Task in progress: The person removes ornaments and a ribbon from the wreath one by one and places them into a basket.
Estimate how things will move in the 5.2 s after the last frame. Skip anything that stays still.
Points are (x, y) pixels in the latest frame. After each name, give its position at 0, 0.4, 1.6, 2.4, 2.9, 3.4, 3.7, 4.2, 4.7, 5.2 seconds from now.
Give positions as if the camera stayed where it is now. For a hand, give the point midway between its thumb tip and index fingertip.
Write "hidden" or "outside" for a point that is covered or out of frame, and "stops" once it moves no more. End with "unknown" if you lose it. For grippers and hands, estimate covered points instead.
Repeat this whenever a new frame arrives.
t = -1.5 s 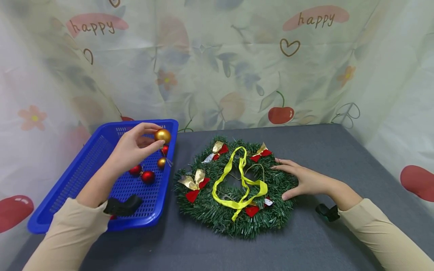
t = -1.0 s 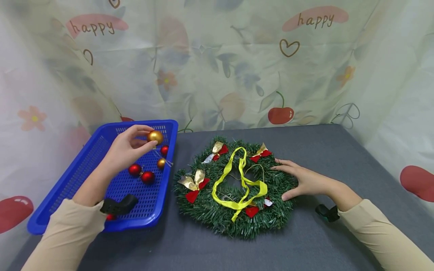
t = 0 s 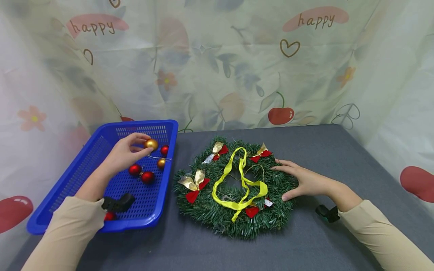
large gold ball ornament: (151, 145) (154, 149) (159, 155) (161, 158) stops
left hand: (154, 144) (157, 147) (162, 153) (190, 151) (226, 173) (246, 180) (248, 182) (252, 183) stops

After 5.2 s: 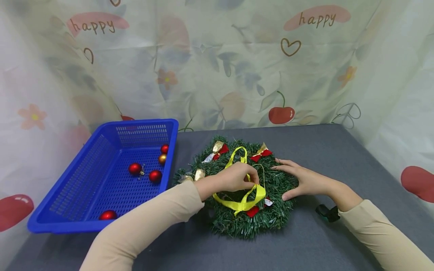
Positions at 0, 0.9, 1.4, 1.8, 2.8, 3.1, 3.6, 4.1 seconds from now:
yellow ribbon: (244, 193) (242, 187) (235, 178) (231, 173) (220, 157) (214, 150) (201, 143) (181, 137)
left hand: (255, 184) (248, 169) (239, 158) (234, 151) (219, 129) (209, 119) (188, 108) (163, 100)

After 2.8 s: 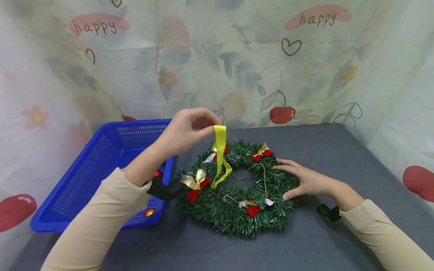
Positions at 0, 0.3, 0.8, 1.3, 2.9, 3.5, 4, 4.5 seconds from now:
yellow ribbon: (220, 156) (215, 149) (202, 142) (182, 136) (125, 141) (135, 150) (141, 161) hidden
left hand: (220, 129) (209, 119) (189, 108) (164, 100) (108, 102) (126, 118) (139, 129) unknown

